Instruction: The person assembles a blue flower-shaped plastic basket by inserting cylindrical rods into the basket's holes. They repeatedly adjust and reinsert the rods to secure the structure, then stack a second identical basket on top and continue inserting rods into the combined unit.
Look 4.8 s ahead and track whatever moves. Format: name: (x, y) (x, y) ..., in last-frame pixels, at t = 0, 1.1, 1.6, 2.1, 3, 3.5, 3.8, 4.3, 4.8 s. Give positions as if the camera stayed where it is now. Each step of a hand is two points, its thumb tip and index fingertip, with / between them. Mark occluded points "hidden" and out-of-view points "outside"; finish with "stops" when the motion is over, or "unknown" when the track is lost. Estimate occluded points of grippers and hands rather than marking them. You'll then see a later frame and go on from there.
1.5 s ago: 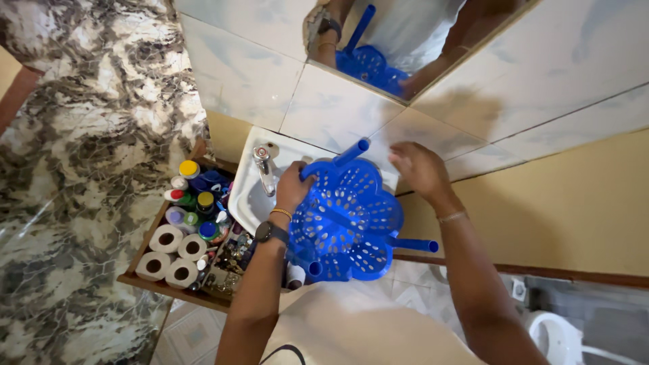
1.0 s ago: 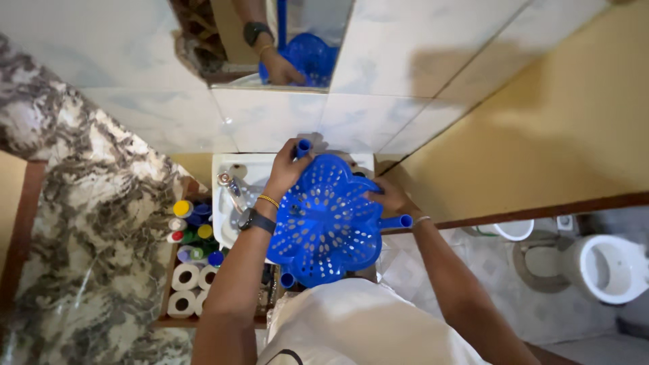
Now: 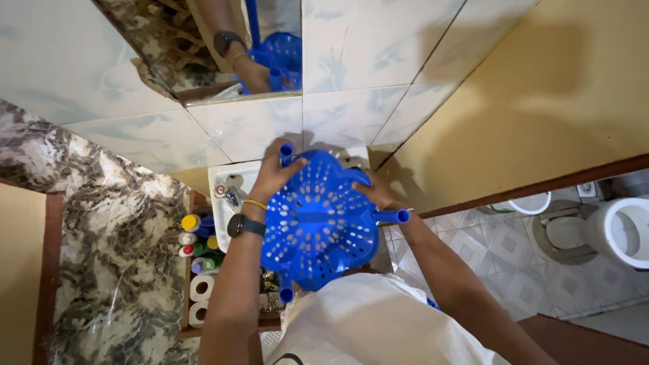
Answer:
blue flower-shaped basket with upright rods: (318, 218) (321, 217) (323, 217) (322, 221) (325, 216) (353, 227) stops
left hand: (303, 163)/(291, 152) (264, 212)/(260, 205) (263, 213)/(258, 207) (262, 215)/(256, 209) (256, 212)/(255, 212) (255, 212)/(251, 208) (256, 195)/(255, 189) (263, 214)/(269, 199) (509, 329)/(507, 320)
right hand: (353, 186)/(356, 181) (363, 195)/(363, 192) (363, 196)/(363, 193) (363, 199)/(364, 195) (374, 192)/(375, 191) (407, 193)/(406, 190) (441, 205)/(441, 202) (532, 276)/(527, 274) (479, 326)/(472, 324)

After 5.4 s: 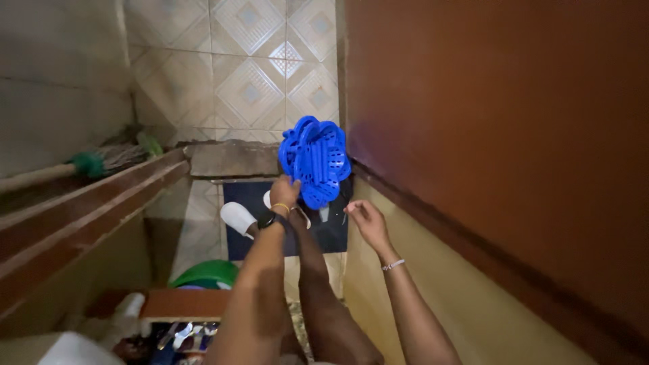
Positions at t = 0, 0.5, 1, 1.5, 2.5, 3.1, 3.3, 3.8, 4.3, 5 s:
blue flower-shaped basket: (315, 163) (314, 158) (304, 199) (306, 219) (261, 232) (177, 314) outside outside outside outside
bunch of blue plastic rods: (318, 162) (317, 155) (317, 191) (320, 203) (315, 225) (417, 90) (374, 118) (193, 222) outside (90, 293)
left hand: (298, 180)/(290, 180) (298, 172)/(290, 171) (265, 213)/(261, 212) (266, 247)/(266, 240) (246, 263)/(244, 254) outside/(177, 350) outside outside outside outside
right hand: (351, 207)/(349, 208) (354, 216)/(354, 217) (362, 215)/(362, 214) (328, 218)/(338, 197) (308, 236)/(305, 219) (385, 148)/(380, 121) (346, 185)/(337, 149) (200, 277)/(193, 244) outside/(34, 344) (95, 284)/(97, 275)

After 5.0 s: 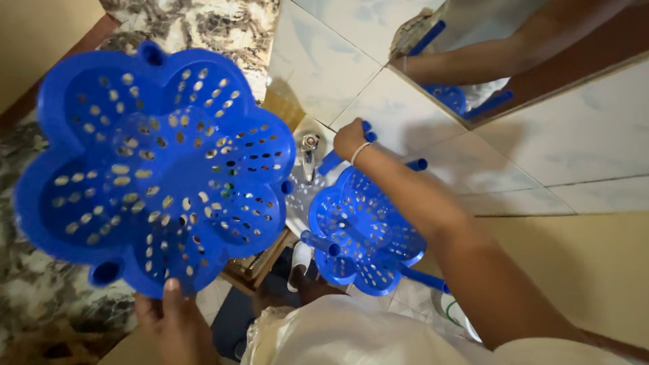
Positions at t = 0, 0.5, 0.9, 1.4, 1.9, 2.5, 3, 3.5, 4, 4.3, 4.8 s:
blue flower-shaped basket: (157, 170) (150, 180) (206, 171) (321, 176) (420, 203) (439, 230) (525, 261) (437, 249) (488, 246) (466, 245) (427, 234)
bunch of blue plastic rods: (345, 150) (318, 161) hidden hidden hidden hidden (325, 212) stops
left hand: (169, 284)/(155, 269) (167, 290)/(150, 277) (186, 285)/(174, 263) (235, 257)/(247, 231) (302, 253)/(315, 230) (378, 320)/(384, 309) (362, 288)/(365, 273) (346, 254)/(349, 249) (345, 256)/(347, 247) (347, 259)/(345, 248) (352, 249)/(359, 233)
right hand: (343, 145)/(345, 145) (325, 146)/(325, 146) (329, 154)/(327, 145) (434, 188)/(434, 161) (538, 260)/(514, 237) (530, 275)/(510, 259) (553, 278)/(532, 264) (532, 297)/(511, 283) (551, 315)/(524, 294) (547, 322)/(525, 298) (521, 287)/(504, 274)

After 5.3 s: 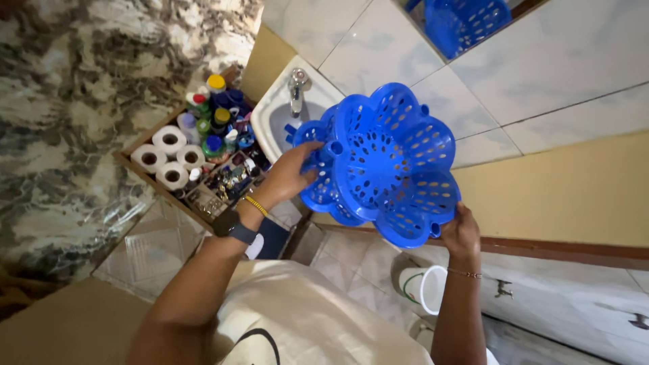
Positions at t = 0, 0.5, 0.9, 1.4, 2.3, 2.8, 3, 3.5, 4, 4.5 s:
blue flower-shaped basket: (390, 165) (391, 164) (388, 165) (390, 166) (389, 163) (389, 164) (389, 163) (391, 164) (388, 163) (377, 167)
left hand: (315, 174)/(320, 145) (320, 169)/(321, 147) (326, 169)/(321, 147) (330, 151)/(333, 150) (337, 152)/(335, 162) (336, 152)/(332, 164) (335, 151)/(336, 160) (336, 155)/(335, 162) (333, 171)/(330, 156) (335, 171)/(332, 160)
right hand: (460, 202)/(444, 192) (463, 201)/(449, 192) (462, 201)/(448, 192) (458, 198)/(446, 191) (456, 198)/(445, 190) (456, 198)/(443, 190) (455, 198)/(443, 191) (455, 198)/(442, 190) (449, 179)/(453, 174) (330, 163)/(327, 138)

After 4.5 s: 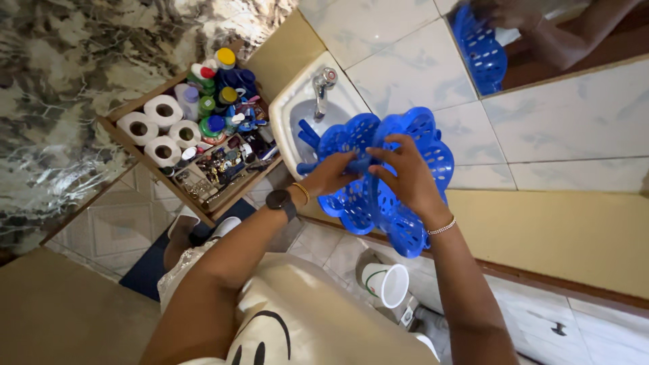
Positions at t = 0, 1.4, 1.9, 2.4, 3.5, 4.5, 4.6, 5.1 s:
blue flower-shaped basket: (409, 182) (413, 202) (396, 202) (401, 199) (405, 200) (400, 202) (400, 203) (400, 194)
left hand: (360, 177)/(358, 165) (443, 149)/(452, 129) (450, 147)/(470, 141) (454, 152)/(475, 135) (455, 150)/(456, 135) (451, 150)/(460, 138) (452, 150)/(463, 137) (454, 152)/(465, 138)
right hand: (370, 172)/(372, 147) (477, 204)/(474, 200) (455, 181)/(465, 159) (465, 174)/(474, 158) (473, 170)/(475, 151) (464, 169)/(468, 140) (463, 170)/(466, 142) (479, 214)/(472, 201)

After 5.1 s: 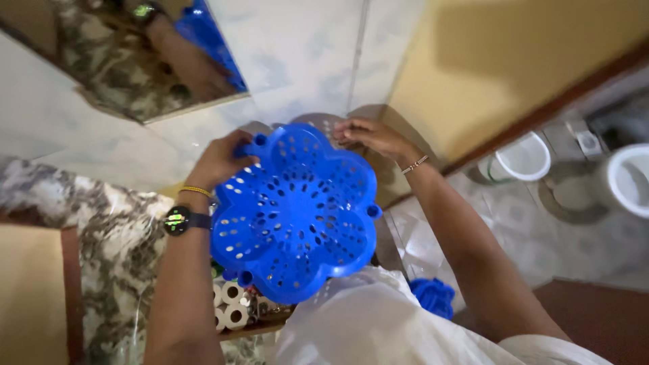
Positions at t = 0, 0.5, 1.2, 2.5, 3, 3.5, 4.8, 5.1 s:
blue flower-shaped basket: (294, 213) (314, 205) (319, 192) (327, 187) (322, 185) stops
left hand: (256, 160)/(250, 139) (279, 140)/(269, 108) (387, 224)/(386, 187) (390, 224)/(394, 187) (387, 222)/(394, 186) (391, 220)/(384, 180) (397, 222)/(386, 182) (396, 221)/(386, 184)
right hand: (345, 132)/(336, 129) (387, 209)/(383, 186) (373, 199)/(378, 173) (380, 200)/(386, 182) (375, 198)/(382, 181) (386, 181)/(368, 175) (378, 176)/(360, 175) (378, 177)/(360, 176)

